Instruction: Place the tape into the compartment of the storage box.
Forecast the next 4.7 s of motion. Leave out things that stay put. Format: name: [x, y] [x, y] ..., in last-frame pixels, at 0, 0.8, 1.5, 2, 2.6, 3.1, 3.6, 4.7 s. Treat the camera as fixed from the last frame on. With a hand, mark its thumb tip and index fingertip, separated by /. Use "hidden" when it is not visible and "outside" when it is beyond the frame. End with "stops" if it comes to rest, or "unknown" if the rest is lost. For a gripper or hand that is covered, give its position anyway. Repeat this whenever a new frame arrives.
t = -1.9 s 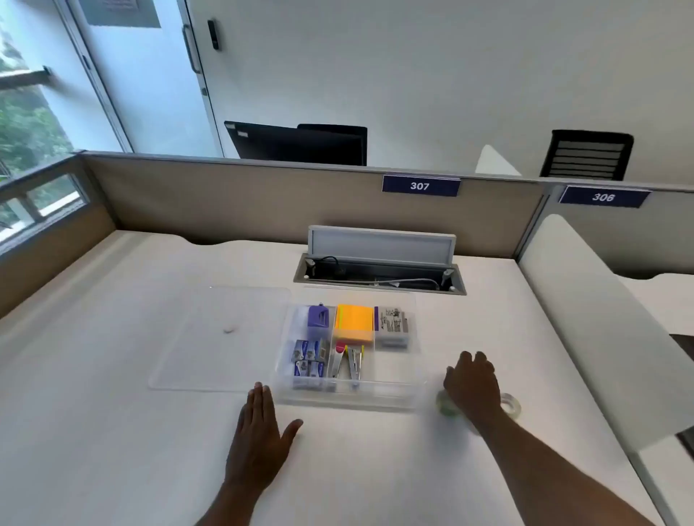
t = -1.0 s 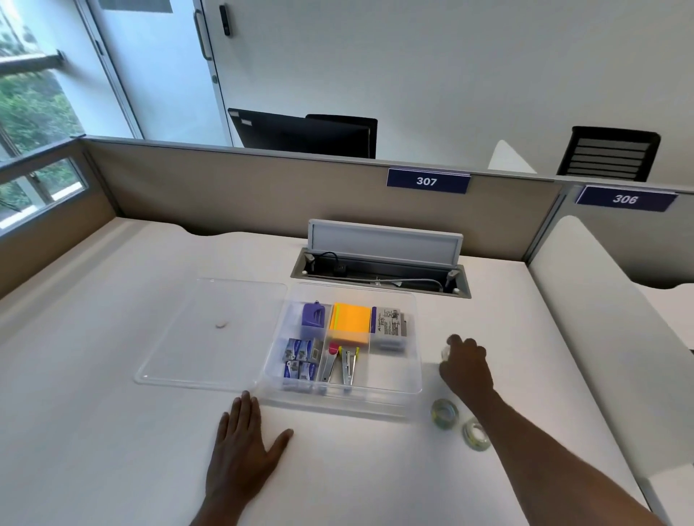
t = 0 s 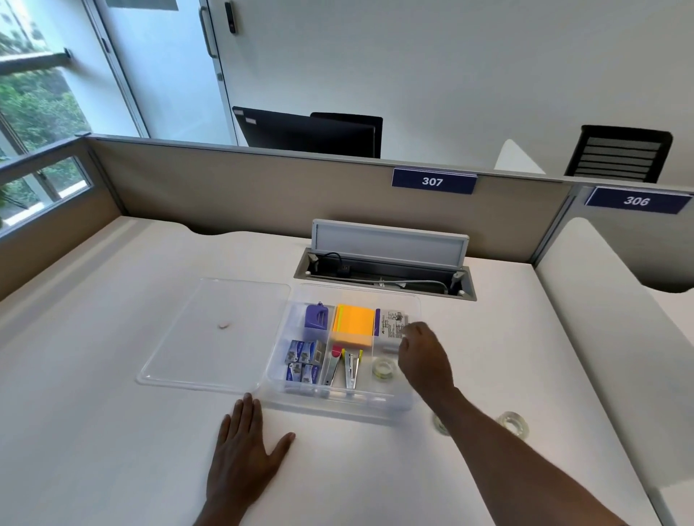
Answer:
small clear tape roll: [442, 423] [444, 413] [397, 360] [399, 370] stops
small clear tape roll: [512, 425] [512, 425] [512, 425] [512, 425] [460, 386] [420, 355] [395, 382] [395, 382]
small clear tape roll: [479, 445] [479, 445] [479, 445] [479, 445] [479, 445] [479, 445] [479, 445] [436, 360]
right hand: [408, 343]/[404, 333] [440, 428]/[442, 399] [398, 366]/[389, 346] [401, 342]/[399, 331] [492, 411]/[497, 410] [416, 365]/[414, 344] [419, 345]/[418, 325] [441, 362]/[441, 350]

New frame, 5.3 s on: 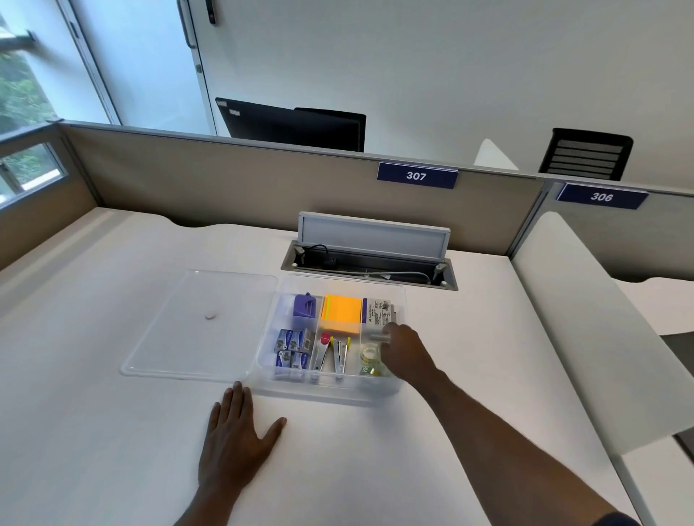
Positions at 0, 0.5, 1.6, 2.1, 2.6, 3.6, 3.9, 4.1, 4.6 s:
right hand: [385, 345]/[384, 331] [398, 341]/[390, 335] [384, 351]/[380, 347] [382, 345]/[379, 347] [378, 349]/[373, 344] [378, 342]/[381, 348] [377, 348]/[376, 355] [366, 365]/[368, 365] [370, 339]/[378, 354]

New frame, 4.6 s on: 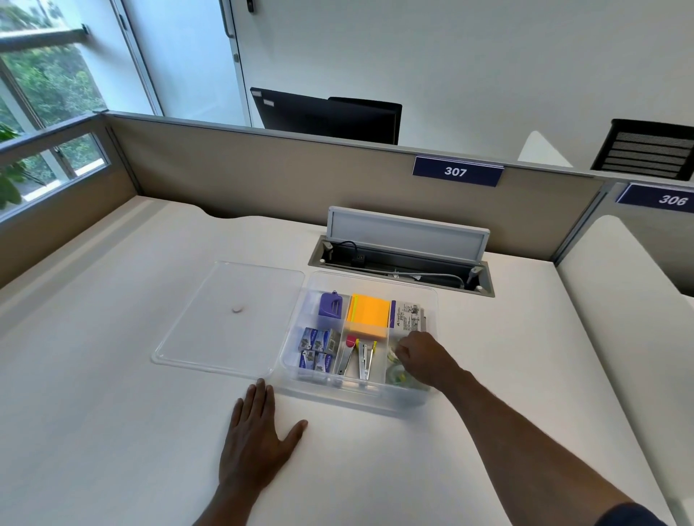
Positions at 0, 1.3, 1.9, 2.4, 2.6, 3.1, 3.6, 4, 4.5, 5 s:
right hand: [397, 346]/[405, 362] [420, 366]/[411, 368] [413, 361]/[406, 360] [406, 366]/[404, 373] [407, 358]/[405, 366] [413, 356]/[409, 343] [407, 359]/[408, 342] [396, 353]/[405, 339] [406, 351]/[409, 344] [411, 348]/[416, 342]

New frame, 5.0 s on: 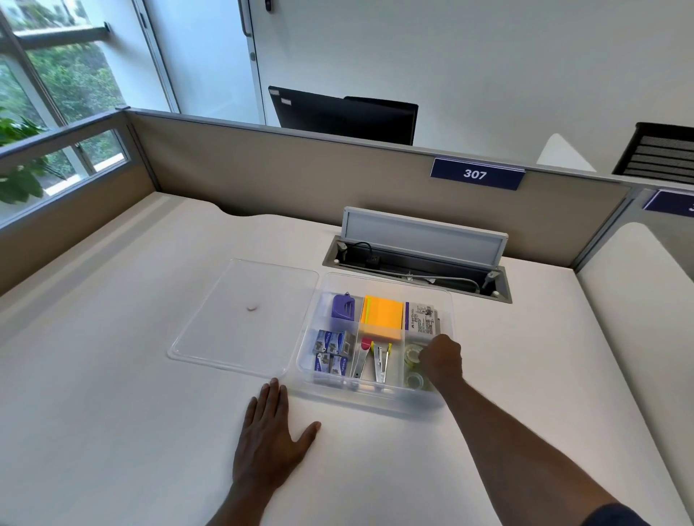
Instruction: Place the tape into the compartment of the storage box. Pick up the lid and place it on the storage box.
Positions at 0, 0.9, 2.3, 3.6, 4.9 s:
left hand: [316, 425]/[282, 389] [315, 426]/[281, 391] [315, 424]/[281, 387] [311, 420]/[282, 388] [215, 321]/[182, 319]
right hand: [426, 353]/[432, 347] [429, 350]/[434, 348] [424, 366]/[432, 355] [420, 338]/[422, 336] [271, 321]/[289, 323]

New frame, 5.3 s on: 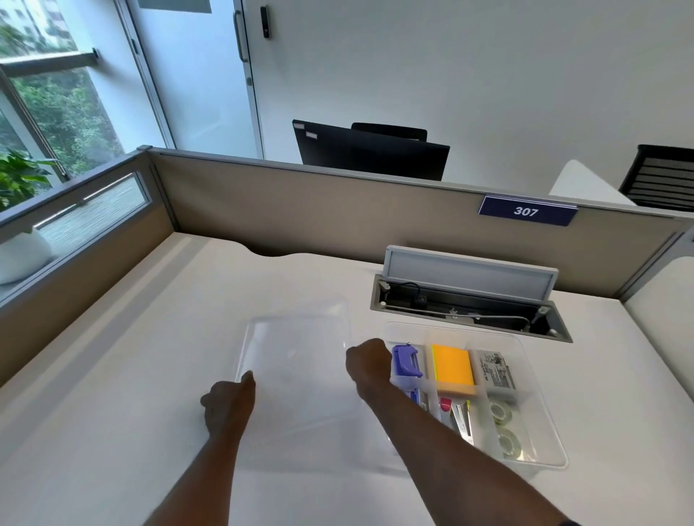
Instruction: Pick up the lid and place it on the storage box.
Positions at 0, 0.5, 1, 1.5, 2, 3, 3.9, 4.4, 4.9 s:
clear plastic lid: [297, 367] [353, 269] [463, 261] [476, 326] [472, 376] [468, 391] [463, 390] stops
left hand: [247, 377]/[232, 399] [292, 285]/[297, 288] [407, 263]/[410, 264] [420, 326]/[392, 312] [389, 386]/[389, 392] [384, 397]/[385, 373] [393, 353]/[383, 357] [396, 326]/[389, 345] [393, 323]/[383, 344]
right hand: [356, 356]/[358, 356] [417, 315]/[415, 323] [576, 249]/[504, 266] [549, 339]/[533, 335] [553, 383]/[541, 375] [549, 427]/[537, 436] [546, 395]/[549, 411] [535, 352]/[530, 359] [530, 349]/[533, 366]

